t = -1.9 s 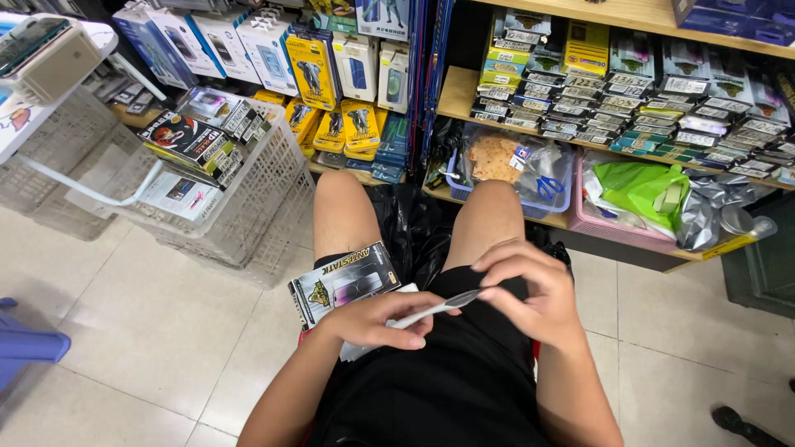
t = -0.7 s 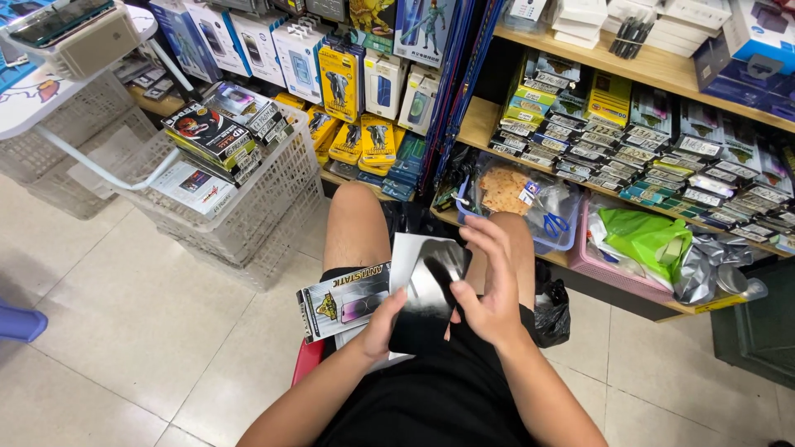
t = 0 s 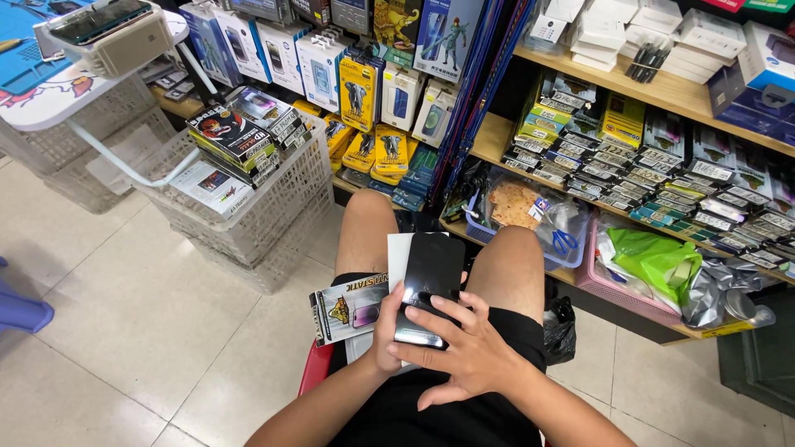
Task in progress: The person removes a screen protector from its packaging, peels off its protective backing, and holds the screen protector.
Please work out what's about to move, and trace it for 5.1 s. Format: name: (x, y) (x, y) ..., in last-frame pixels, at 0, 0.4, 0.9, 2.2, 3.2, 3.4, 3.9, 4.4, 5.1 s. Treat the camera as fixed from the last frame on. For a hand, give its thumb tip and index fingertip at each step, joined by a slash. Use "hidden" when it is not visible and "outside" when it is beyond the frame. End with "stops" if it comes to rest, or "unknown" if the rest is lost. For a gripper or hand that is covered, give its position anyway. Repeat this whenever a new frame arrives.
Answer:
anti-static screen protector box: (356, 308) (356, 308) (356, 308) (356, 308) (356, 308) (356, 308) (356, 308) (356, 308) (378, 283)
black screen protector: (430, 288) (433, 290) (435, 305) (499, 314) (530, 308) (514, 307) (481, 304) hidden hidden
white paper sleeve: (399, 261) (400, 262) (404, 270) (438, 318) (438, 321) (444, 320) (437, 312) (431, 317) (485, 307)
left hand: (396, 282)/(448, 282) (396, 289)/(432, 299) (400, 293)/(442, 296) (441, 315)/(449, 303) (438, 322)/(444, 300) (440, 320)/(443, 298) (438, 309)/(440, 296) (425, 319)/(430, 296) (345, 294)/(340, 269)
right hand: (417, 410)/(398, 353) (424, 417)/(400, 354) (461, 390)/(418, 309) (488, 319)/(482, 296) (591, 310)/(626, 304) (560, 300)/(590, 294) (504, 304)/(514, 300) (454, 321)/(451, 282) (506, 297)/(511, 290)

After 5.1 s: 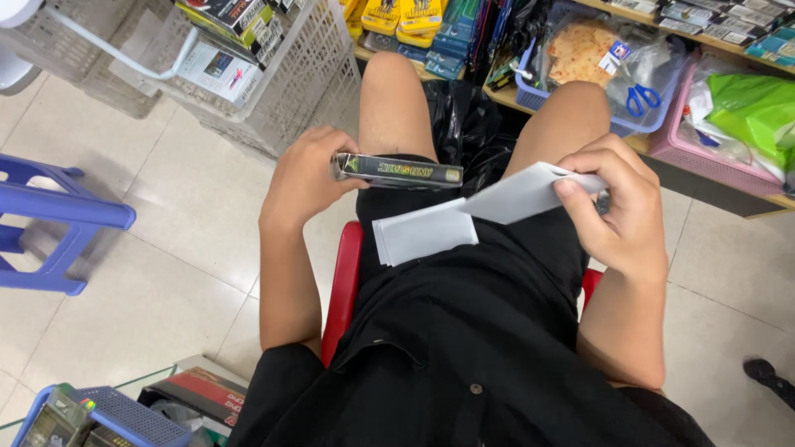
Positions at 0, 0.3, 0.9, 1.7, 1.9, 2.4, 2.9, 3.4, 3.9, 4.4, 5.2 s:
anti-static screen protector box: (397, 171) (451, 171) (449, 201) (452, 204) (451, 201) (457, 214) (457, 221) (449, 217) (450, 220) (448, 223) (459, 217)
white paper sleeve: (528, 194) (505, 236) (489, 252) (471, 257) (470, 256) (465, 260) (458, 265) (462, 261) (456, 271) (456, 270) (517, 256)
left hand: (362, 186)/(352, 157) (400, 182)/(408, 181) (383, 179)/(404, 157) (436, 192)/(450, 177) (416, 197)/(447, 176) (422, 205)/(461, 184) (424, 202)/(464, 188) (417, 200)/(456, 186) (413, 197)/(455, 182) (416, 200)/(459, 190) (424, 173)/(478, 141)
right hand: (558, 180)/(565, 171) (526, 205)/(524, 198) (500, 236)/(496, 228) (482, 254)/(481, 242) (480, 257)/(480, 243) (474, 263)/(474, 252) (467, 269)/(471, 256) (473, 261)/(474, 253) (468, 274)/(472, 263) (466, 275)/(470, 262) (528, 255)/(531, 241)

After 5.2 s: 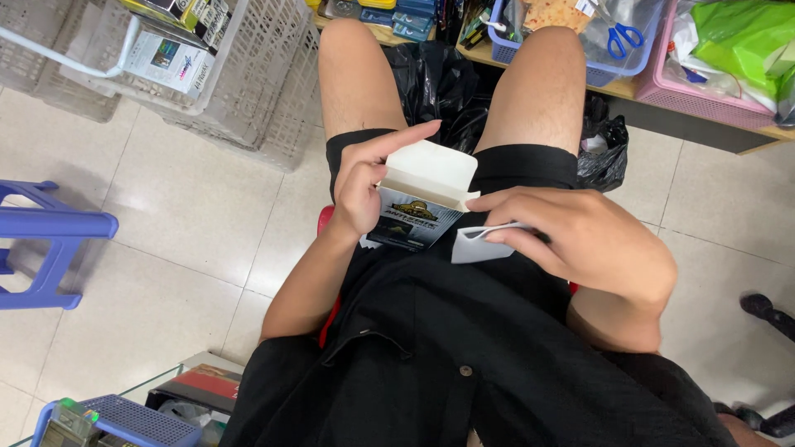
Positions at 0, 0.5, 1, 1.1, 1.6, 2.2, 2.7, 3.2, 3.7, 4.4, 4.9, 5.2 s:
anti-static screen protector box: (416, 211) (421, 215) (417, 208) (408, 203) (361, 161) (348, 146) (353, 147) (365, 144) stops
white paper sleeve: (482, 243) (488, 183) (421, 189) hidden hidden hidden hidden hidden hidden hidden hidden hidden
white paper sleeve: (370, 243) (370, 243) (370, 243) (370, 243) (370, 243) (404, 214) (414, 202) (416, 198) (425, 193) (448, 220) (470, 229) (454, 210)
left hand: (378, 168)/(432, 127) (385, 177)/(439, 130) (380, 175)/(432, 129) (365, 167)/(412, 117) (303, 131)/(322, 83) (415, 124)/(408, 78) (396, 88)/(398, 76) (416, 93)/(398, 108) (382, 94)/(383, 78) (456, 245)/(480, 205) (470, 249)/(490, 214) (452, 223)/(474, 200)
right hand: (493, 240)/(495, 226) (539, 170)/(566, 171) (447, 214)/(443, 184) (454, 193)/(445, 167) (428, 170)/(424, 146) (433, 193)/(436, 174) (431, 197)/(435, 181) (433, 191)/(433, 169) (442, 187)/(440, 163) (496, 196)/(493, 196) (503, 230)/(494, 208) (579, 176)/(583, 171)

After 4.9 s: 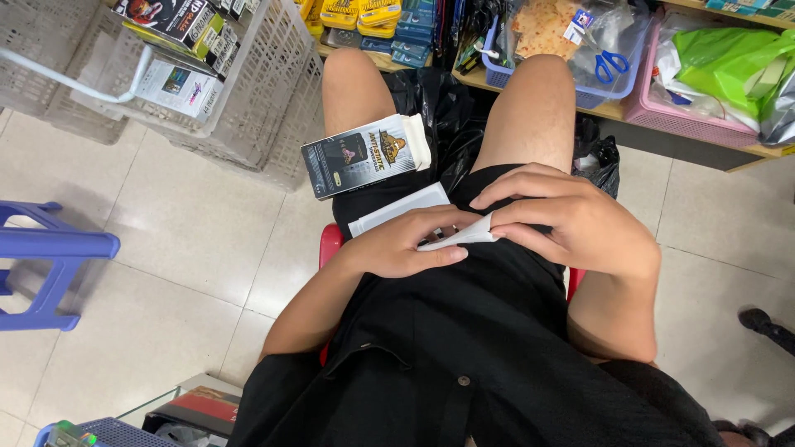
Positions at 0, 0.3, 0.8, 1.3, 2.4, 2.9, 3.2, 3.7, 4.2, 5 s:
white paper sleeve: (462, 235) (448, 219) (469, 252) (486, 223) (363, 289) (387, 242) (382, 284) (499, 332) (523, 209) (494, 225)
black screen protector: hidden (512, 205) (488, 268) (446, 243) (400, 204) (412, 222) (516, 245) (590, 251) (641, 255) (675, 179)
left hand: (463, 256)/(482, 223) (445, 232)/(466, 210) (470, 282)/(509, 268) (413, 257)/(482, 217) (363, 196)/(411, 180) (378, 207)/(430, 194) (405, 246)/(442, 212) (469, 343)/(480, 334) (522, 253)/(541, 229) (477, 235)/(482, 239)
right hand: (493, 236)/(484, 215) (562, 183)/(566, 178) (494, 201)/(493, 194) (464, 211)/(472, 160) (407, 296)/(369, 225) (427, 229)/(397, 167) (405, 227)/(386, 159) (489, 285)/(481, 225) outside (673, 178)/(699, 169)

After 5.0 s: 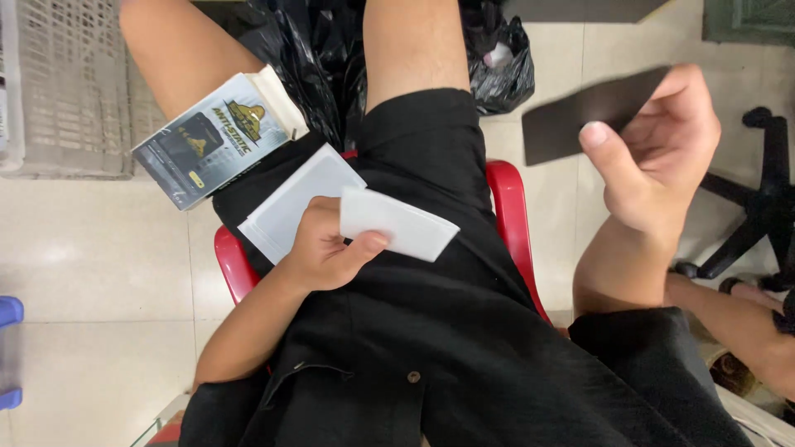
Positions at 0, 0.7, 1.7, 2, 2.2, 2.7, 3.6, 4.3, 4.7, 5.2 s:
anti-static screen protector box: (219, 137) (219, 137) (219, 137) (219, 137) (248, 131) (266, 131) (281, 161) (283, 163) (279, 154) (238, 132)
white paper sleeve: (395, 225) (346, 233) (322, 227) (321, 221) (361, 151) (355, 111) (291, 200) hidden hidden hidden
black screen protector: (590, 115) (479, 153) (301, 211) hidden hidden hidden hidden hidden hidden hidden
white paper sleeve: (292, 205) (292, 205) (292, 205) (292, 205) (292, 205) (292, 205) (292, 205) (292, 205) (292, 205) (321, 201)
left hand: (383, 236)/(391, 236) (356, 237)/(345, 217) (332, 219)/(331, 204) (329, 223)/(316, 192) (279, 166)/(222, 105) (275, 184)/(197, 114) (293, 203)/(228, 163) (296, 213)/(192, 152) (292, 200)/(199, 136) (266, 174)/(201, 102)
right hand: (586, 119)/(616, 98) (487, 193)/(610, 89) (340, 227)/(322, 210) (338, 228)/(308, 177) (384, 161)/(384, 135) (396, 121)/(434, 120) (330, 223)/(335, 174) (306, 222)/(269, 164) (294, 190)/(256, 149) (326, 190)/(318, 124)

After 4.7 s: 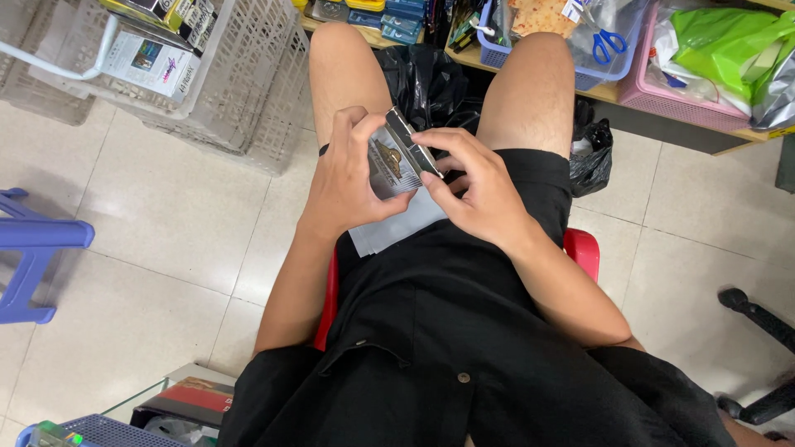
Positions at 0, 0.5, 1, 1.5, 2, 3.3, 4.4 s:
anti-static screen protector box: (397, 156) (365, 134) (362, 144) stops
white paper sleeve: (396, 226) (401, 212) (417, 204) (452, 178) (446, 230) (479, 211) (398, 261)
black screen protector: hidden hidden hidden hidden hidden (629, 197) (405, 170)
left hand: (409, 190)/(381, 114) (385, 168)/(372, 97) (396, 180)/(382, 113) (402, 179)/(388, 117) (432, 230)/(470, 175) (457, 214)/(482, 183) (362, 163)/(431, 164)
right hand: (425, 178)/(416, 136) (420, 198)/(430, 145) (443, 175)/(445, 145) (483, 153)/(487, 127) (484, 199)/(494, 171) (705, 180)/(681, 175) (409, 277)/(389, 245)

